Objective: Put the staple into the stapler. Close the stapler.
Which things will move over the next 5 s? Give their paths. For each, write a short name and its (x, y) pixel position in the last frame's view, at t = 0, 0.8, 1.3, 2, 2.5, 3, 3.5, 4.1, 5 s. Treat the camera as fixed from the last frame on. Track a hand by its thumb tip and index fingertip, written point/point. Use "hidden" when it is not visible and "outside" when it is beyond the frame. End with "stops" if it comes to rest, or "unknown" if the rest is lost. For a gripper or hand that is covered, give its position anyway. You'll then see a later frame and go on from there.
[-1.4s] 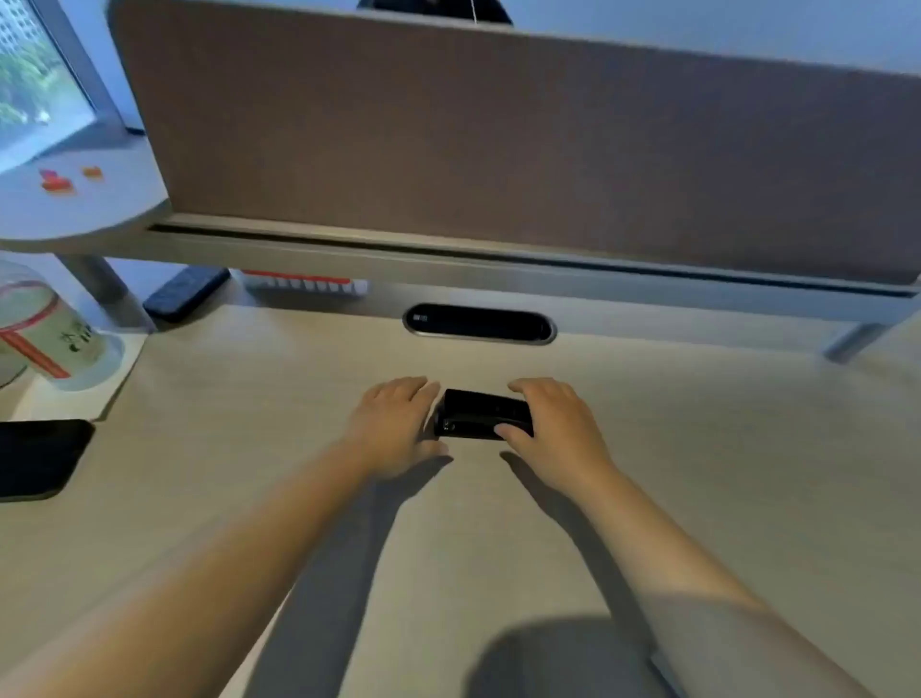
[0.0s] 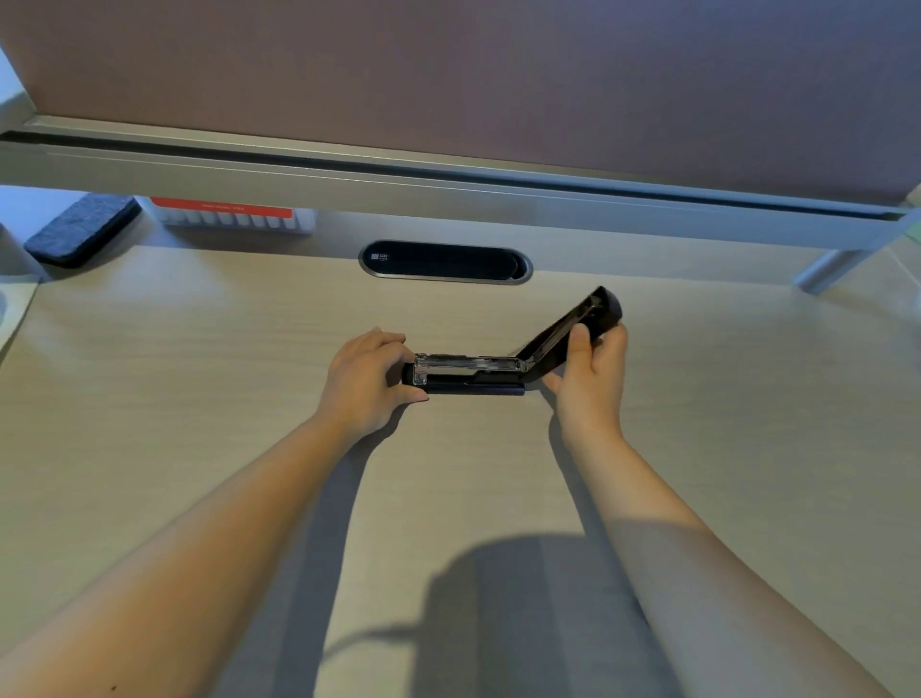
black stapler: (497, 374) (533, 447) (552, 519) outside outside outside outside (502, 683) outside
silver strip of staples: hidden hidden (650, 620) outside outside outside outside (406, 625) (439, 647)
left hand: (425, 389)/(412, 364) (458, 474)/(442, 448) (474, 551)/(455, 516) outside/(452, 676) outside/(454, 674) outside/(456, 671) outside/(450, 659) (390, 678)/(383, 608) outside/(416, 623)
right hand: (578, 324)/(579, 310) (609, 563)/(655, 489) (660, 626)/(657, 612) outside/(492, 697) outside outside outside outside/(621, 645) outside/(527, 675)

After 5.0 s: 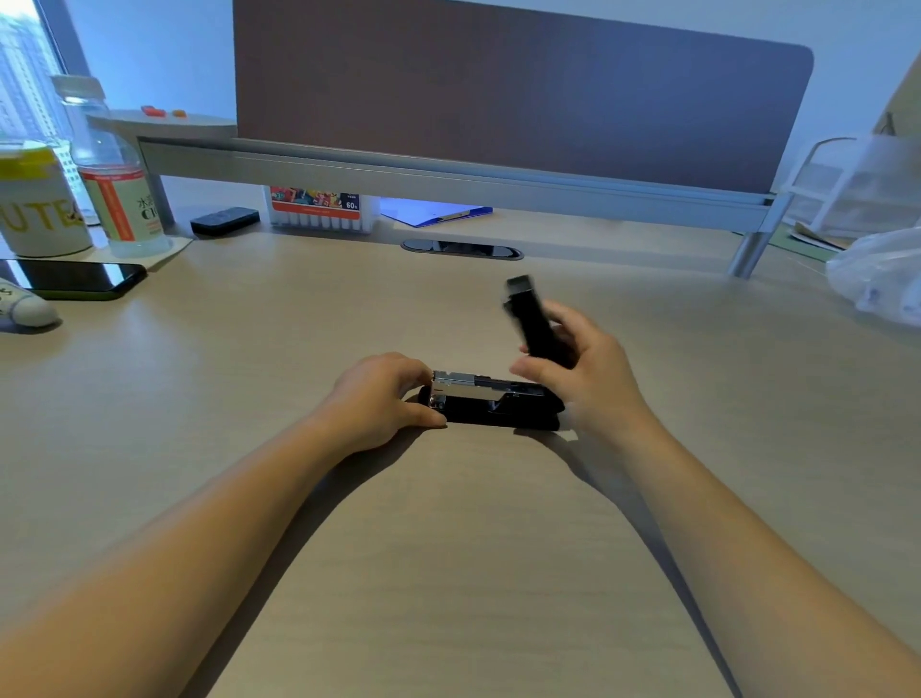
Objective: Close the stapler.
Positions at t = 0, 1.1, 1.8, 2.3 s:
black stapler: (507, 399) (499, 392) (500, 382) (482, 298)
left hand: (448, 410)/(437, 376) (472, 363)/(438, 407) (454, 403)/(439, 382) (450, 310)/(438, 296)
right hand: (504, 361)/(514, 317) (519, 406)/(532, 366) (537, 406)/(542, 369) (508, 314)/(520, 293)

